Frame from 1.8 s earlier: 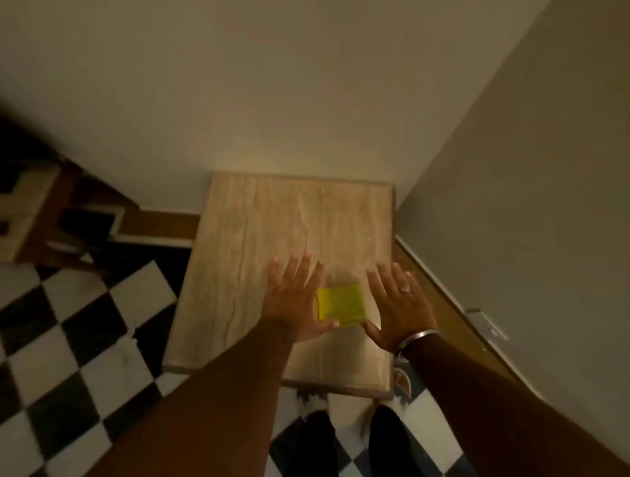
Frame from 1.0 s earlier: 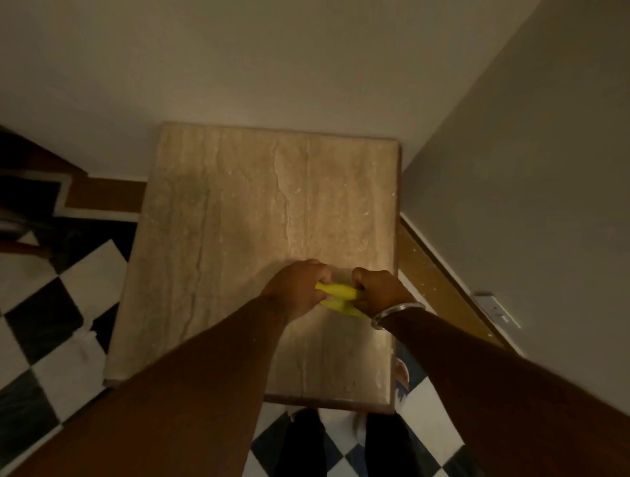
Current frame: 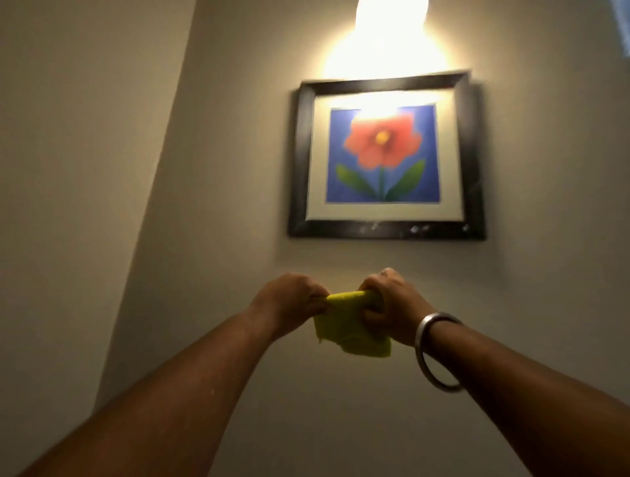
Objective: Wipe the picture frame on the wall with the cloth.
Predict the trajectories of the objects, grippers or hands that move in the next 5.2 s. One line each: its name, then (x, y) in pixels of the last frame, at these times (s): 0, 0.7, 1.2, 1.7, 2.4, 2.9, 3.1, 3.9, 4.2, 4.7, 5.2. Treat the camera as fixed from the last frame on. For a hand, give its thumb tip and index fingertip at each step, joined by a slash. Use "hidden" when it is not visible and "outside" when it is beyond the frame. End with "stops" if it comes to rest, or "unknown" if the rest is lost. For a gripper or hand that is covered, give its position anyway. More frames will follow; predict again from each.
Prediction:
yellow cloth: (350, 323) (378, 242) (361, 225) (374, 236) (380, 225) (379, 228) (388, 234) (397, 233) (466, 234) (447, 229) (449, 234)
left hand: (327, 305)/(325, 306) (354, 222)/(348, 207) (325, 223)/(315, 190) (325, 223)/(317, 192) (327, 223)/(319, 192) (326, 224)/(322, 191) (326, 224)/(324, 192) (332, 224)/(328, 194) (341, 228)/(333, 196) (340, 228)/(333, 195) (410, 226)/(403, 189)
right hand: (362, 312)/(362, 298) (393, 232)/(389, 223) (362, 235)/(374, 211) (392, 247)/(395, 219) (367, 226)/(376, 212) (365, 236)/(371, 214) (399, 242)/(408, 217) (379, 248)/(391, 216) (452, 236)/(484, 212) (441, 235)/(449, 205) (446, 243)/(453, 211)

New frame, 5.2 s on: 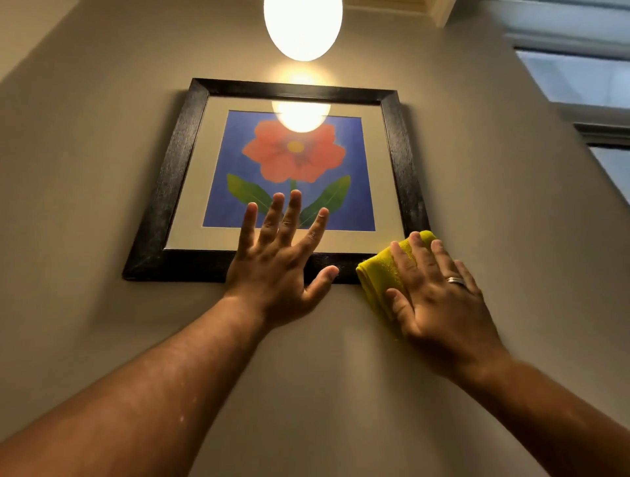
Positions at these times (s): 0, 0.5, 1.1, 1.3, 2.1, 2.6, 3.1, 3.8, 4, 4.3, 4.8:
yellow cloth: (390, 273) (401, 273) (422, 279) (397, 166) (388, 160) (410, 272) (281, 266) (392, 246) (290, 264) (333, 207) (256, 218)
left hand: (332, 263)/(320, 206) (332, 266)/(317, 206) (334, 268)/(318, 207) (333, 267)/(317, 207) (333, 267)/(314, 208) (293, 262)/(277, 200) (202, 267)/(187, 207) (204, 270)/(197, 211) (203, 270)/(191, 211) (202, 271)/(186, 209) (202, 270)/(175, 207)
right hand: (387, 289)/(393, 239) (407, 281)/(399, 229) (433, 285)/(408, 229) (398, 164)/(393, 129) (393, 166)/(395, 137) (414, 281)/(413, 230) (283, 292)/(293, 235) (387, 245)/(418, 217) (276, 282)/(280, 237) (302, 213)/(316, 176) (249, 233)/(231, 195)

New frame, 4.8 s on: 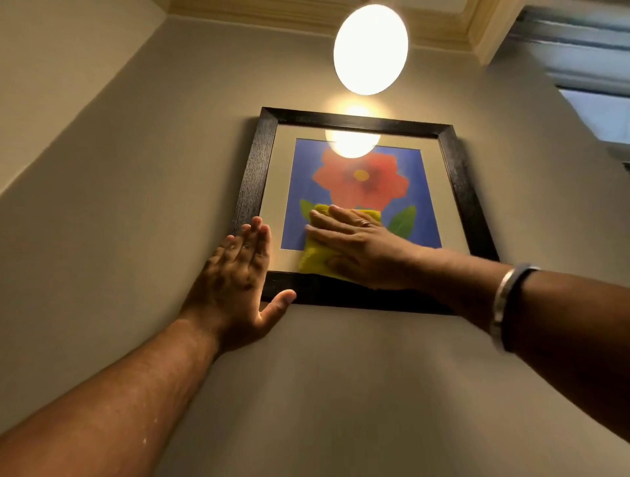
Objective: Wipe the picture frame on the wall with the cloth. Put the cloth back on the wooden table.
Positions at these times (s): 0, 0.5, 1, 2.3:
yellow cloth: (333, 242) (419, 281) (481, 292) hidden
left hand: (288, 290)/(261, 228) (295, 289)/(269, 230) (295, 296)/(281, 237) unknown
right hand: (327, 255)/(309, 218) (432, 294)/(419, 255) (500, 325)/(474, 276) unknown

